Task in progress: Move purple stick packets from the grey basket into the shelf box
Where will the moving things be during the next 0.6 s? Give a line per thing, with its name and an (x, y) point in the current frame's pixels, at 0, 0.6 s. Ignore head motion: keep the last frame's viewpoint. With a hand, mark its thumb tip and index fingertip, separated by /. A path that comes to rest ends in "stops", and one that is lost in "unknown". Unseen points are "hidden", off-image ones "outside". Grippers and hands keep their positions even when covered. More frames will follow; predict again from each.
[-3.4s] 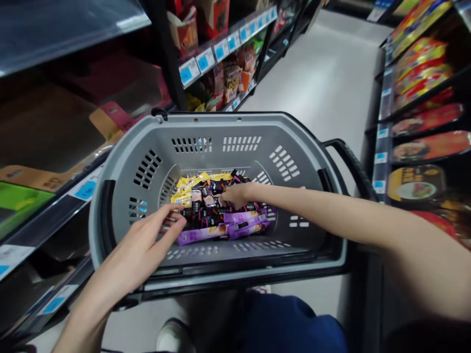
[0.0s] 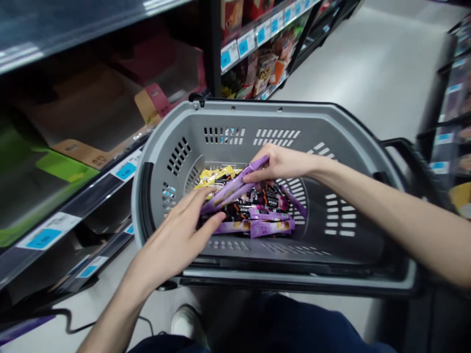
pair of purple stick packets: (235, 186) (216, 186)
left hand: (223, 213)/(223, 192) (206, 194)/(214, 195)
right hand: (248, 184)/(247, 186) (230, 174)/(226, 174)

